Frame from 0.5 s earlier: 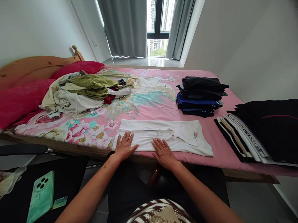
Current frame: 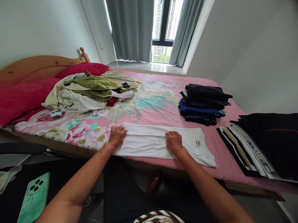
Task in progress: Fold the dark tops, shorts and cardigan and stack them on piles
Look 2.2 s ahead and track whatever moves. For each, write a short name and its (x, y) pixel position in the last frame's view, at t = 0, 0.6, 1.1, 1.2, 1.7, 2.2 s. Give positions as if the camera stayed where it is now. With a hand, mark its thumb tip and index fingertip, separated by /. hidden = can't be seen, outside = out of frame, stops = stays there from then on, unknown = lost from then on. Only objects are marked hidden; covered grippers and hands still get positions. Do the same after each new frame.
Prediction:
left hand: (124, 134)/(127, 132) (124, 135)/(128, 133) (137, 134)/(133, 125) stops
right hand: (169, 139)/(166, 135) (165, 135)/(163, 135) (149, 138)/(152, 130) (149, 137)/(152, 129) (201, 145)/(203, 143) unknown

